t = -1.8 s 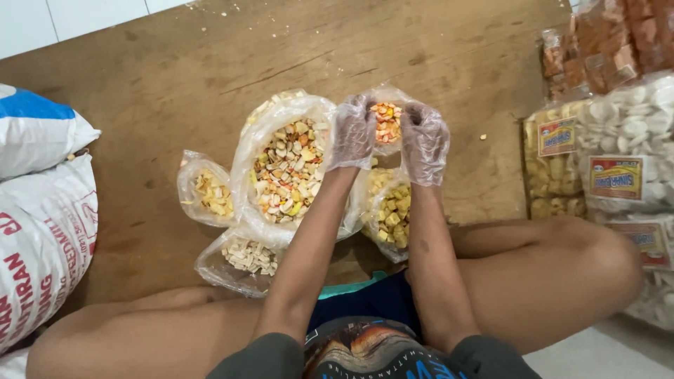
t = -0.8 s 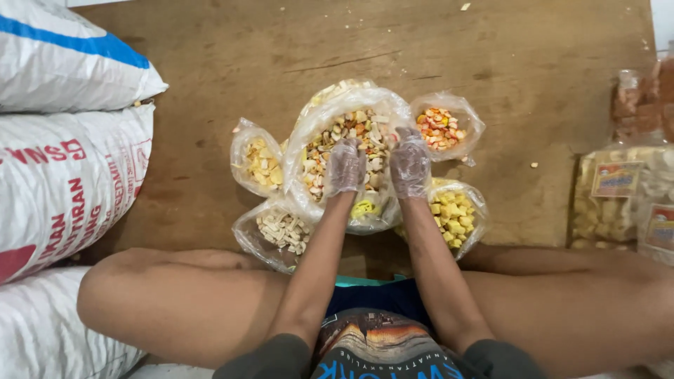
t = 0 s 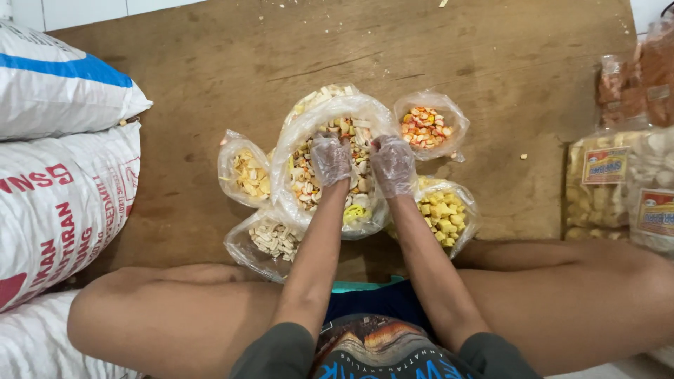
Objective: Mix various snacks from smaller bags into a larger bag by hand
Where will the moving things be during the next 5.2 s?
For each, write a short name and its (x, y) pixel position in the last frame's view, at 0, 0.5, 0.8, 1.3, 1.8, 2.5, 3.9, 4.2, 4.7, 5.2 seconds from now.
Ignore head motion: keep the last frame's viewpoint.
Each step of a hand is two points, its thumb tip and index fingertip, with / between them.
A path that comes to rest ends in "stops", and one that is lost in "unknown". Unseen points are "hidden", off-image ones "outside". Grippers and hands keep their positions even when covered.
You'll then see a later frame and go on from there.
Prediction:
left hand: (345, 141)/(337, 141) (363, 135)/(360, 137) (411, 119)/(411, 115) (330, 160)/(329, 161) (333, 174)/(333, 175) (318, 162)/(314, 156) (340, 183)/(342, 171) (386, 185)/(384, 174) (427, 219)/(432, 205) (354, 171)/(351, 160)
right hand: (372, 145)/(375, 146) (389, 133)/(391, 132) (445, 121)/(447, 115) (341, 162)/(339, 156) (341, 172)/(343, 169) (340, 161)/(341, 158) (342, 172)/(352, 163) (403, 185)/(411, 176) (440, 219)/(449, 206) (355, 169)/(361, 163)

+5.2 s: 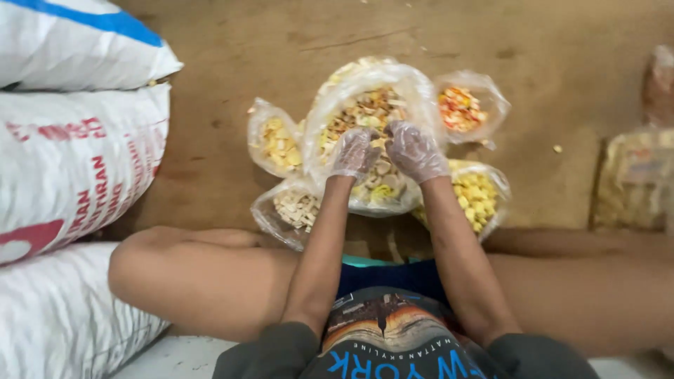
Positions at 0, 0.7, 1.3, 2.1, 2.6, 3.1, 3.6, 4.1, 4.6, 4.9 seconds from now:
left hand: (384, 147)/(382, 136) (340, 143)/(346, 140) (366, 116)/(362, 116) (340, 126)/(341, 132) (267, 145)/(269, 147) (332, 142)/(331, 140) (354, 149)/(353, 144) (353, 143)/(352, 130) (354, 136)/(335, 125) (341, 132)/(318, 131)
right hand: (386, 144)/(392, 139) (364, 134)/(366, 128) (374, 134)/(372, 128) (354, 127)/(354, 122) (258, 135)/(261, 121) (337, 121)/(342, 117) (366, 141)/(369, 138) (376, 150)/(377, 147) (337, 164)/(354, 172) (336, 151)/(349, 156)

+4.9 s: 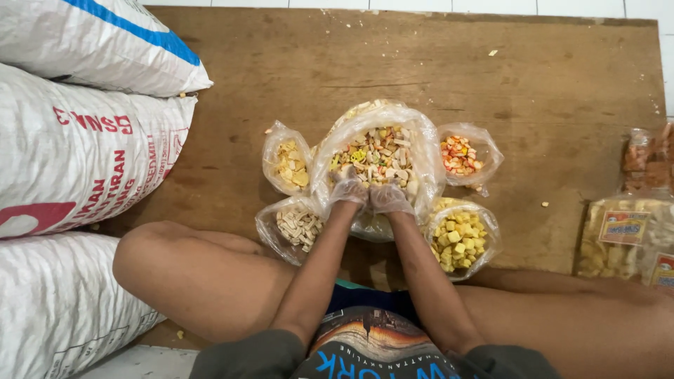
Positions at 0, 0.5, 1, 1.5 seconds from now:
left hand: (357, 162)/(335, 158) (358, 166)/(348, 161) (370, 173)/(363, 157) (357, 173)/(360, 152)
right hand: (353, 175)/(364, 183) (357, 162)/(368, 167) (383, 163)/(385, 156) (385, 170)/(391, 156)

